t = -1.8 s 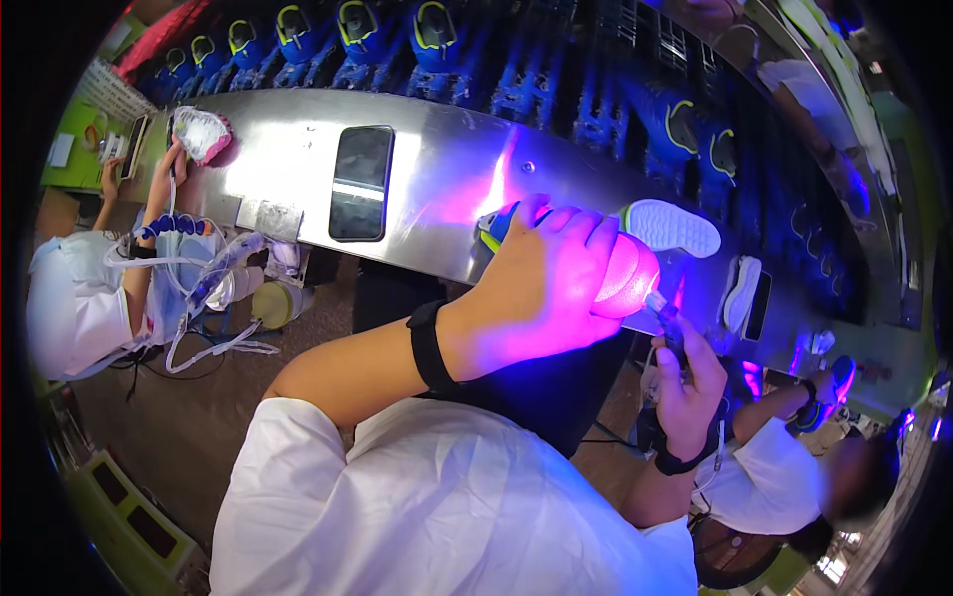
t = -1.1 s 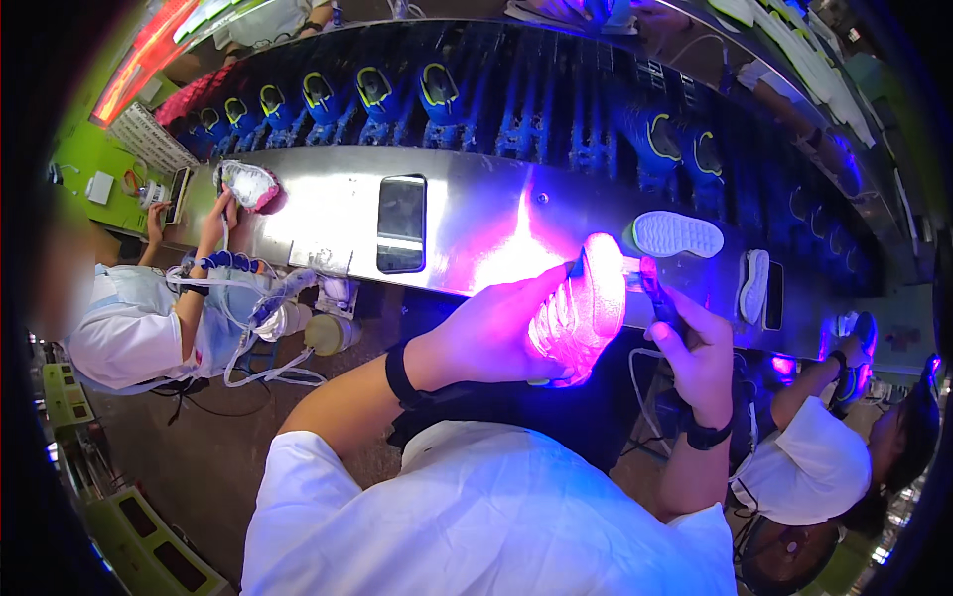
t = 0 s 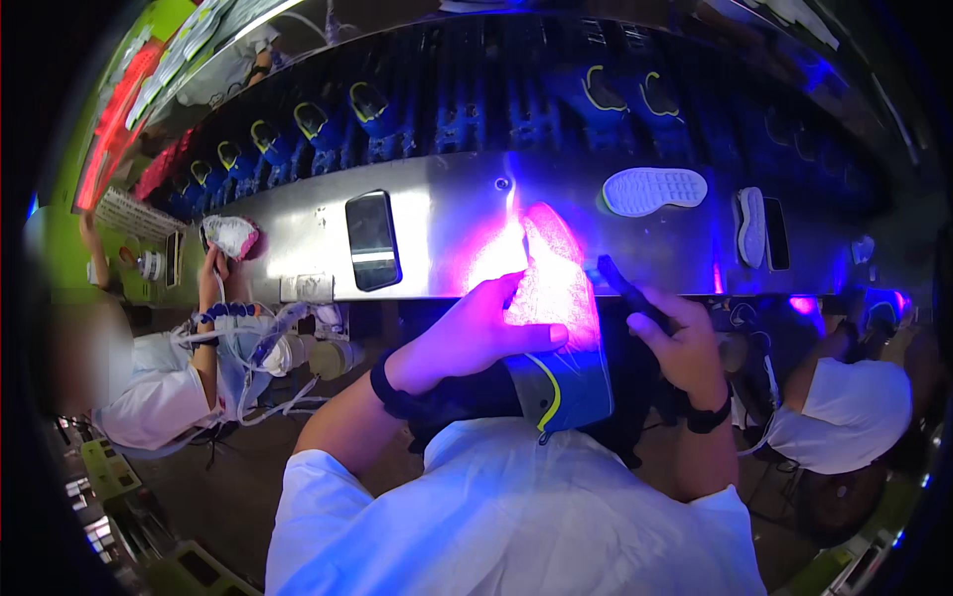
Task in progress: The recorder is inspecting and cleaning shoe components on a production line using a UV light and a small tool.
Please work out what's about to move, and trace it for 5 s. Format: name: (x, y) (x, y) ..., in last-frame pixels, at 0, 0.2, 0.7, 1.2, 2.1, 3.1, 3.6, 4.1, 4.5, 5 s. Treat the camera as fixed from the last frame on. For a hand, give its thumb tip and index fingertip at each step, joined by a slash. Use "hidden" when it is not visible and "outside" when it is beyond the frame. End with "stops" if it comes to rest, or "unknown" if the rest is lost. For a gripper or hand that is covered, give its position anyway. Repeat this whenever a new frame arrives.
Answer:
small black-handled brush: (628, 292) (633, 342) (661, 340) (681, 303) (640, 301) (640, 262) (672, 267) (680, 253) (686, 273) (677, 254)
blue shoe upper with lime trim: (557, 320) (546, 304) (552, 298) (573, 294) (561, 313) (565, 293) (488, 234) (449, 121) (461, 106) (475, 88)
blue shoe upper with lime trim: (599, 95) (599, 95) (599, 95) (599, 95) (599, 95) (599, 95) (599, 95) (599, 95) (599, 95) (564, 73)
left hand: (566, 330)/(562, 288) (545, 318)/(551, 268) (539, 277)/(546, 260) (521, 262)/(554, 275) (497, 282)/(551, 280) (564, 332)/(560, 249) (442, 284)/(451, 194) (434, 101)/(412, 105) (448, 60)/(443, 61) (547, 71)/(536, 68)
right hand: (631, 322)/(632, 286) (641, 369)/(629, 334) (662, 369)/(662, 329) (688, 332)/(683, 285) (639, 318)/(639, 284) (653, 302)/(653, 257) (669, 305)/(673, 268) (675, 285)/(678, 257) (684, 306)/(688, 286) (676, 288)/(681, 261)

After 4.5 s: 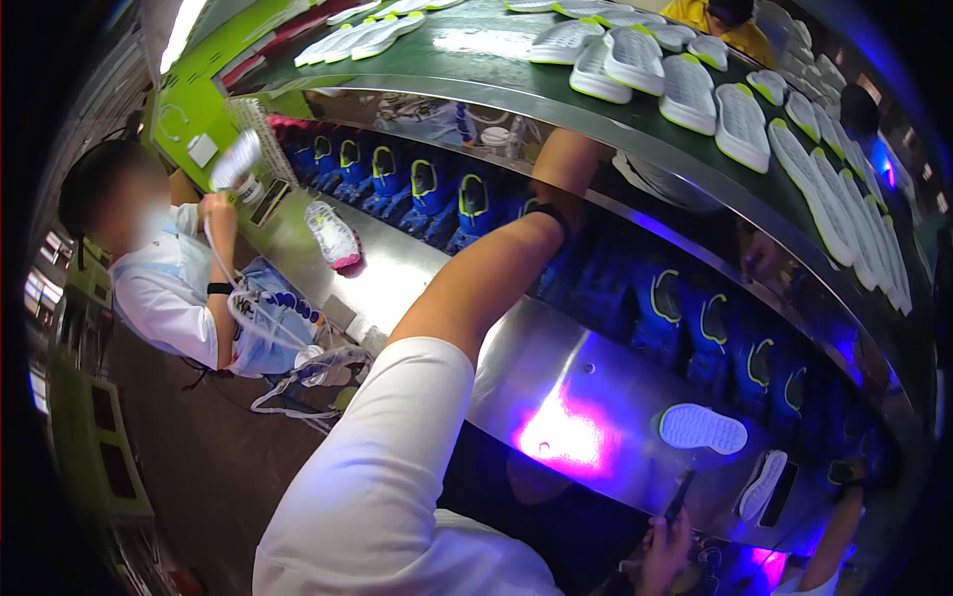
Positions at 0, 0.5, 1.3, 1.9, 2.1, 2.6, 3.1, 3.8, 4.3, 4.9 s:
small black-handled brush: (677, 499) (678, 484) (682, 505) (675, 505) (660, 500) (634, 479) (613, 526) (613, 548) (621, 564) (664, 570)
blue shoe upper with lime trim: (587, 272) (611, 270) stops
blue shoe upper with lime trim: (660, 302) (672, 309) (736, 350) (669, 437) (588, 485) (561, 503) (564, 500) (570, 511) (595, 523) (636, 518)
left hand: (603, 208)/(599, 203) (675, 268)/(669, 257) (733, 305)/(711, 294) (631, 421)/(637, 376) (585, 495)/(600, 440) (543, 530)/(568, 509) (542, 533)/(567, 516) (555, 543)/(590, 514) (583, 545)/(620, 508) (636, 535)/(660, 482)
right hand: (659, 524)/(672, 509) (660, 510)/(678, 490) (668, 521)/(681, 510) (664, 519)/(677, 500) (652, 516)/(665, 496) (629, 497)/(642, 476) (608, 539)/(618, 518) (601, 565)/(612, 542) (605, 581)/(613, 559) (647, 584)/(671, 564)

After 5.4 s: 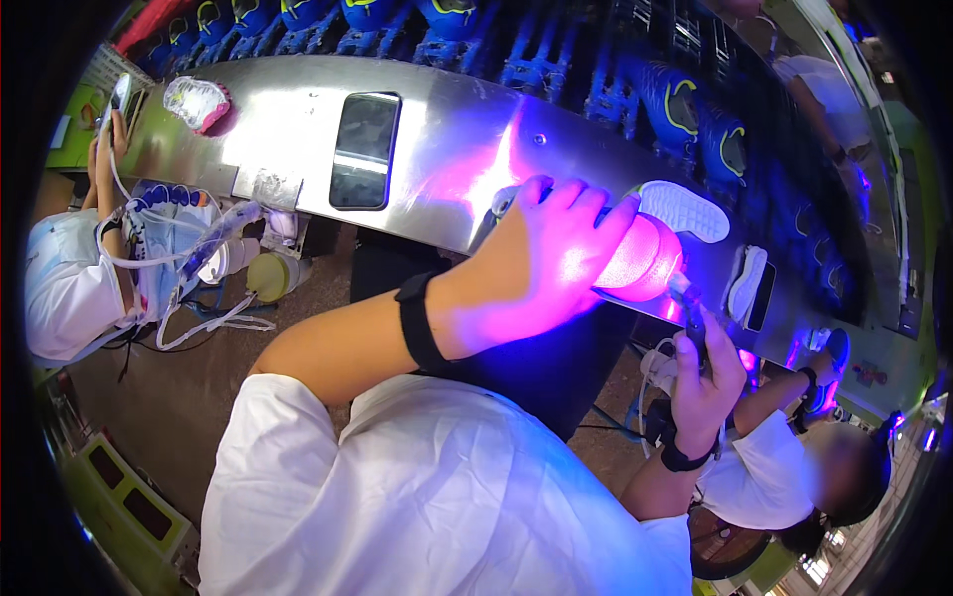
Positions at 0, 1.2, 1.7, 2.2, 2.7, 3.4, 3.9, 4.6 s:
small black-handled brush: (692, 317) (652, 308) (650, 320) (635, 382) (668, 358) (664, 336) (675, 312) (670, 328)
blue shoe upper with lime trim: (610, 250) (578, 307) (591, 322) (552, 297) (567, 304) (568, 309) (540, 291) (587, 339)
left hand: (590, 284)/(626, 198) (565, 375)/(573, 280) (600, 354)/(598, 300) (559, 325)/(561, 267) (548, 279)/(558, 287) (516, 275)/(571, 341) (475, 257)/(547, 330) (547, 287)/(602, 311)
right hand: (674, 340)/(692, 307) (642, 343)/(653, 306) (639, 347)/(650, 315) (630, 409)/(634, 375) (660, 385)/(676, 350) (651, 353)/(669, 319) (649, 338)/(670, 298) (655, 341)/(667, 312)

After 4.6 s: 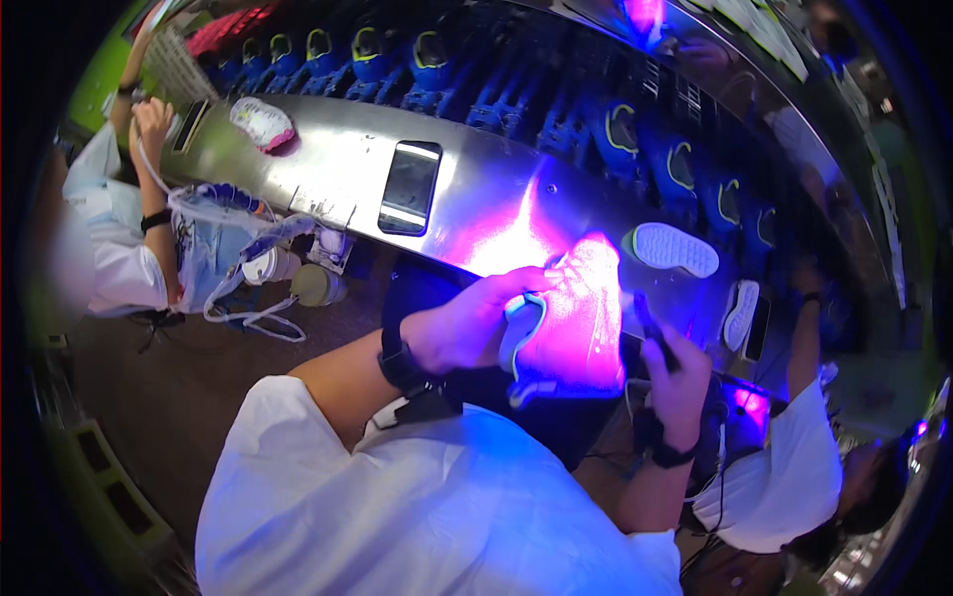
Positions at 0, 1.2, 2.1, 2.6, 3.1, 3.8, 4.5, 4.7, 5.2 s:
small black-handled brush: (654, 331) (671, 322) (665, 319) (684, 333) (667, 324) (590, 297) (586, 338) (590, 340) (595, 366)
blue shoe upper with lime trim: (573, 325) (612, 136) (559, 96) (526, 87) stops
blue shoe upper with lime trim: (618, 134) (618, 134) (618, 134) (640, 163) (578, 201) (528, 319) (532, 320) stops
left hand: (537, 276)/(586, 304) (626, 96)/(622, 69) (567, 73)/(548, 56) (666, 138)/(649, 126) (592, 228)/(584, 163) (523, 366)/(538, 330) (523, 370)/(544, 336) (521, 370)/(544, 338) (535, 367)/(558, 329)
right hand: (640, 343)/(650, 318) (658, 342)/(662, 328) (656, 336)/(661, 319) (670, 352)/(681, 333) (654, 346)/(666, 319) (596, 315)/(598, 288) (582, 359)/(584, 334) (590, 359)/(590, 332) (591, 388)/(591, 358)

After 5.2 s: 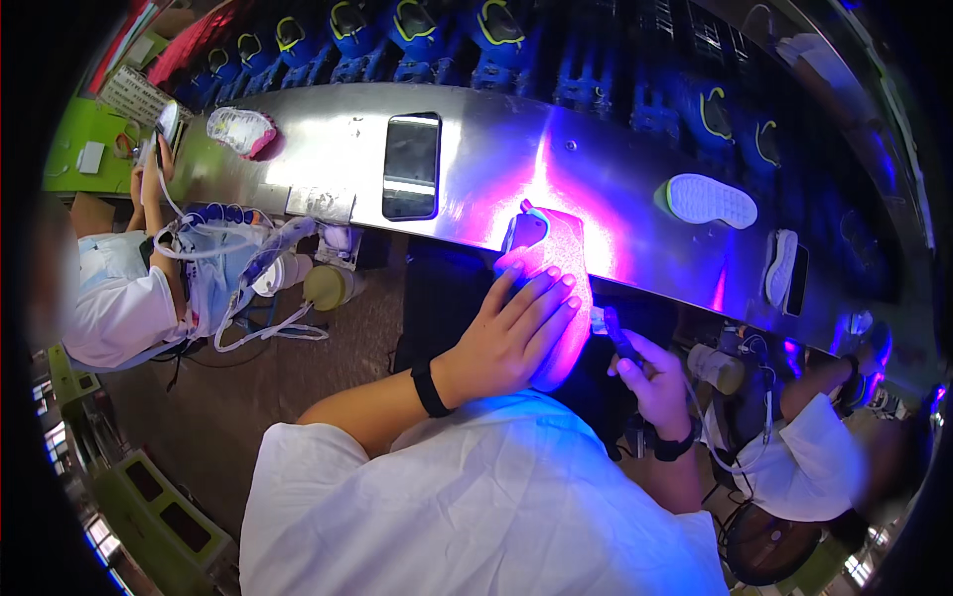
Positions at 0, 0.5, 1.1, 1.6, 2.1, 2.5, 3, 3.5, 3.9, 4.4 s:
small black-handled brush: (619, 338) (637, 322) (650, 356) (697, 328) (682, 278) (686, 274) (679, 301) (674, 328) (664, 329) (670, 356)
blue shoe upper with lime trim: (551, 294) (574, 289) (598, 286) (636, 257) (615, 218) (599, 276) (605, 293) (610, 290) (603, 305) (593, 290)
left hand: (549, 347)/(572, 304) (575, 349)/(604, 290) (608, 325)/(624, 263) (652, 301)/(651, 212) (567, 238)/(597, 164) (573, 334)/(594, 234) (600, 357)/(604, 260) (615, 321)/(613, 268) (613, 330)/(617, 262) (605, 307)/(602, 245)
right hand: (616, 363)/(615, 328) (631, 353)/(631, 319) (639, 386)/(638, 349) (683, 354)/(696, 318) (671, 299)/(676, 264) (673, 305)/(684, 254) (675, 332)/(680, 290) (669, 352)/(670, 316) (659, 352)/(659, 311) (670, 380)/(667, 342)

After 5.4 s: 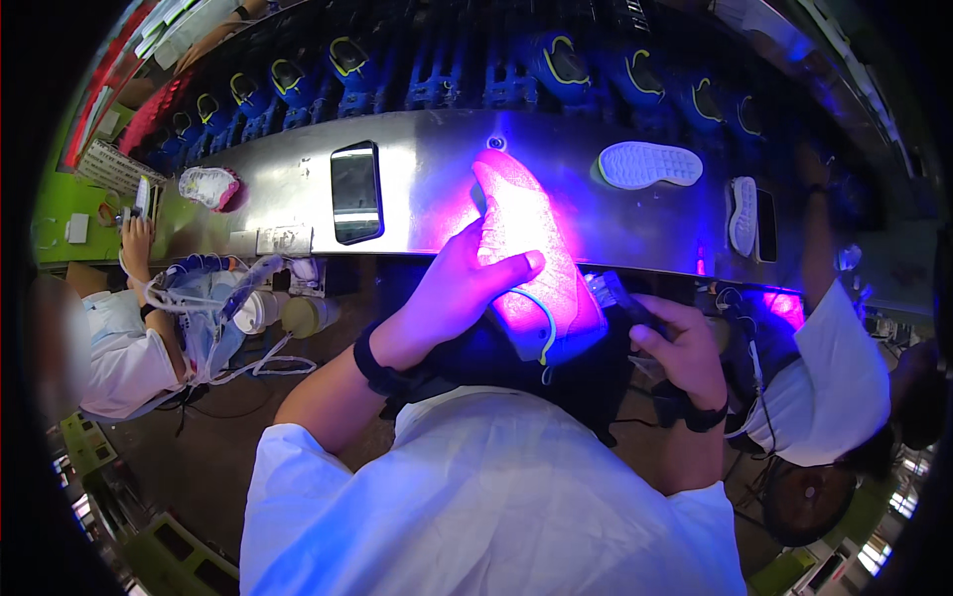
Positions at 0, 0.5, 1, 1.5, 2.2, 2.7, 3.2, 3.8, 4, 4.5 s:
small black-handled brush: (631, 305) (636, 299) (641, 262) (640, 264) (584, 259) (684, 237) (684, 243) (675, 248) (672, 247) (695, 243)
blue shoe upper with lime trim: (533, 261) (500, 266) (529, 258) (537, 259) (505, 214) (411, 67) (438, 63) (416, 161) (425, 142) (396, 68)
left hand: (538, 259)/(533, 216) (473, 242)/(502, 252) (477, 241)/(528, 263) (486, 248)/(552, 292) (489, 232)/(497, 166) (423, 38)/(401, 48) (407, 41)/(413, 49) (380, 208)/(376, 115) (389, 160)/(394, 100) (407, 33)/(387, 37)
right hand: (631, 335)/(625, 303) (637, 337)/(637, 290) (642, 290)/(637, 239) (634, 289)/(632, 244) (578, 286)/(588, 248) (674, 268)/(678, 239) (673, 268)/(676, 244) (666, 277)/(672, 247) (665, 277)/(672, 248) (685, 273)/(689, 256)

